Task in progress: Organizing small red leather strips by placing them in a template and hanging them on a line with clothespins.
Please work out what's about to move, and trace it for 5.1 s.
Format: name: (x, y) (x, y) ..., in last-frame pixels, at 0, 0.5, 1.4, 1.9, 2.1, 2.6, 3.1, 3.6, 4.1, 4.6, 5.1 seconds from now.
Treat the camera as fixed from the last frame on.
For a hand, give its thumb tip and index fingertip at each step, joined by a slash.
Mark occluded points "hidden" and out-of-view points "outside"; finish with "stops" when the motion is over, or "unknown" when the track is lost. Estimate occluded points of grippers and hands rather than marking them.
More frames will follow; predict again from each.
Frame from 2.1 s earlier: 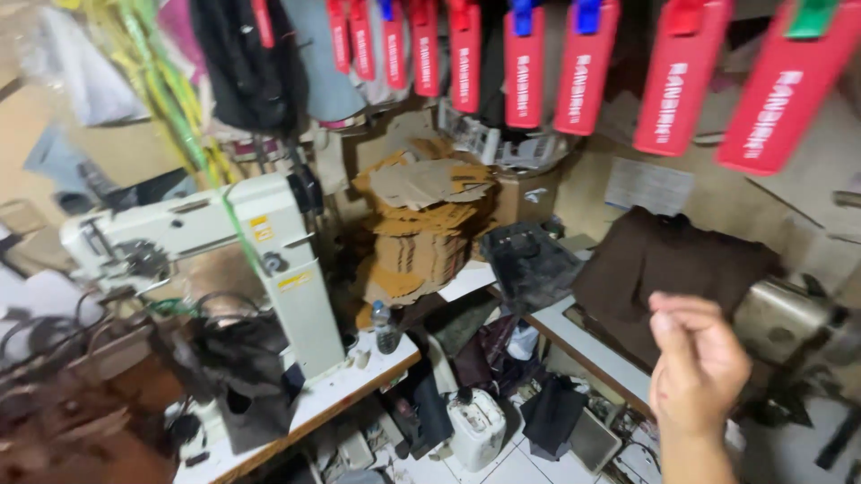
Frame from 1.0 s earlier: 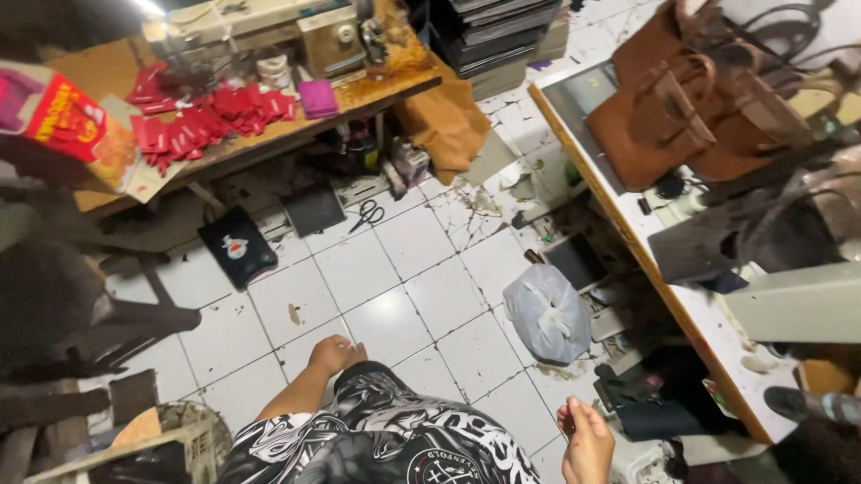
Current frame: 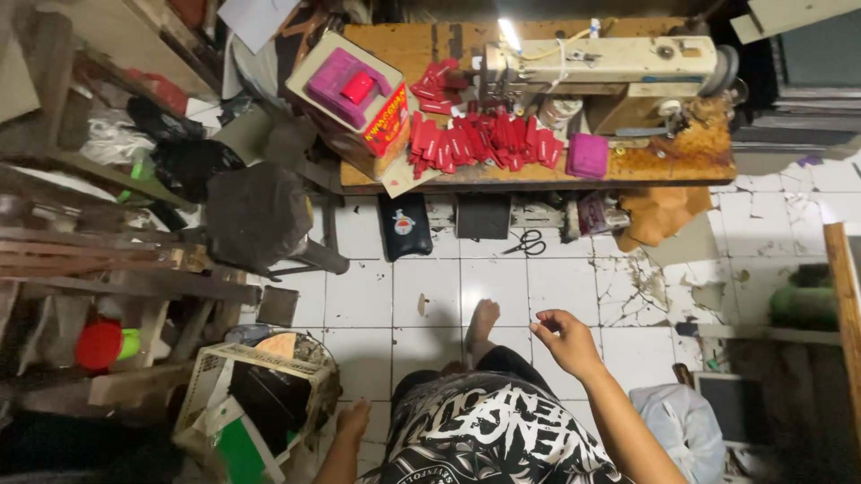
small red leather strip: hidden hidden hidden (431, 128) (435, 115) (452, 48) (437, 43) (350, 31) (360, 57) (378, 87) (378, 93)
left hand: (369, 402)/(367, 405) (372, 381)/(367, 383) (381, 397)/(381, 397) (405, 346)/(401, 350) (407, 367)/(403, 374) (376, 325)/(373, 329) (282, 130)/(262, 107) (347, 30)/(356, 14) (345, 33)/(361, 21) (365, 60)/(369, 58) (368, 72)/(372, 72)
right hand: (533, 326)/(537, 320) (457, 195)/(463, 172) (417, 152)/(425, 125) (423, 137)/(432, 121) (428, 118)/(436, 109) (479, 28)/(435, 46) (461, 67)/(435, 26) (362, 50)/(360, 47) (357, 88)/(363, 87) (376, 90)/(379, 92) (373, 95)/(375, 93)

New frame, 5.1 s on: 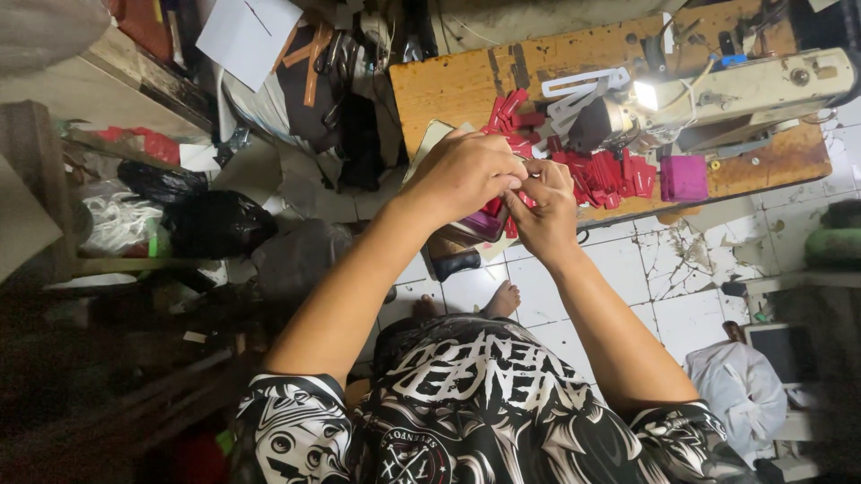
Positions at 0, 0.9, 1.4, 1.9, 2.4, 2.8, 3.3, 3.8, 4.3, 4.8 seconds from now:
small red leather strip: (523, 196) (515, 189) (497, 182) (507, 189) stops
left hand: (519, 182)/(522, 180) (514, 180)/(516, 176) (488, 178)/(489, 173) (492, 185)/(493, 180) (496, 189)/(497, 184) (495, 192)/(501, 180) (496, 188)/(499, 183) (494, 186)/(495, 180) (464, 178)/(469, 163) (386, 233)/(385, 222)
right hand: (505, 190)/(509, 188) (507, 193)/(516, 190) (502, 192)/(505, 186) (514, 196)/(517, 194) (525, 199)/(525, 196) (525, 199)/(525, 195) (516, 206)/(531, 174) (498, 193)/(507, 182) (506, 190)/(515, 185) (507, 197)/(512, 188)

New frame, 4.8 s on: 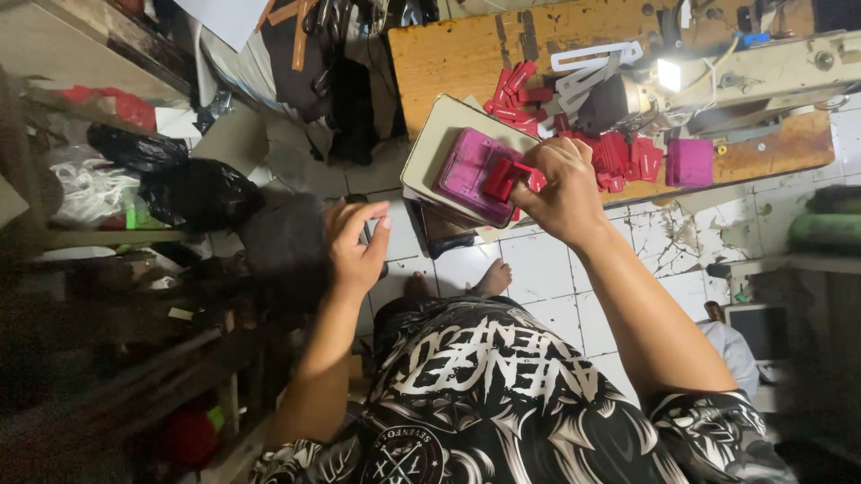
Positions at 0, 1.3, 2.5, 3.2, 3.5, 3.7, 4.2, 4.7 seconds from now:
small red leather strip: (526, 173) (507, 165) (524, 179) (535, 185) (552, 187) (587, 191) (601, 227) (583, 272)
left hand: (389, 218)/(389, 206) (473, 185)/(481, 120) (505, 168)/(543, 137) (513, 185)/(552, 144) (542, 194)/(572, 122) (562, 211)/(578, 108) (596, 258)/(595, 178) (578, 286)/(593, 200)
right hand: (519, 182)/(524, 173) (513, 182)/(513, 171) (532, 193)/(537, 191) (549, 195)/(557, 192) (557, 209)/(563, 202) (575, 214)/(580, 216) (580, 239)/(593, 240) (631, 346)/(651, 251)

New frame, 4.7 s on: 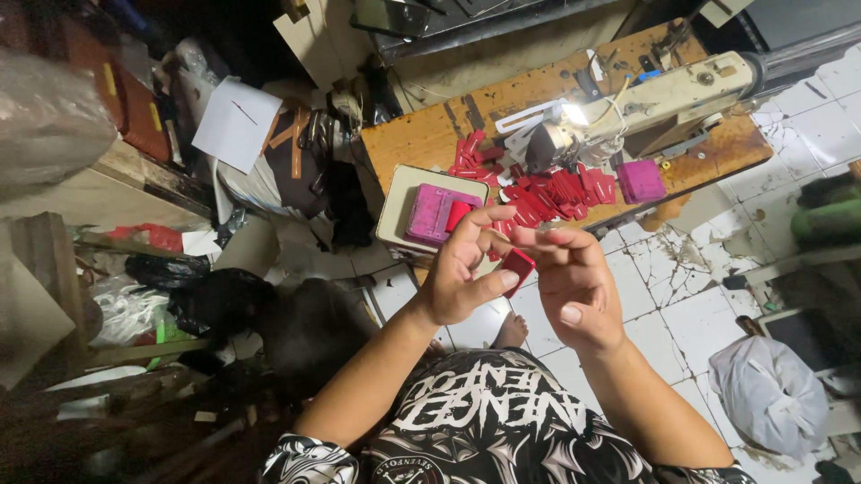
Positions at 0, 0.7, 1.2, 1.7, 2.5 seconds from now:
small red leather strip: (515, 270) (513, 273) (451, 240) (423, 232) (568, 259)
left hand: (513, 282)/(508, 212) (512, 285)/(514, 219) (455, 240)/(440, 192) (431, 232)/(405, 191) (573, 263)/(560, 216)
right hand: (559, 318)/(554, 236) (572, 323)/(550, 238) (523, 261)/(547, 197) (474, 286)/(502, 224) (557, 287)/(563, 275)

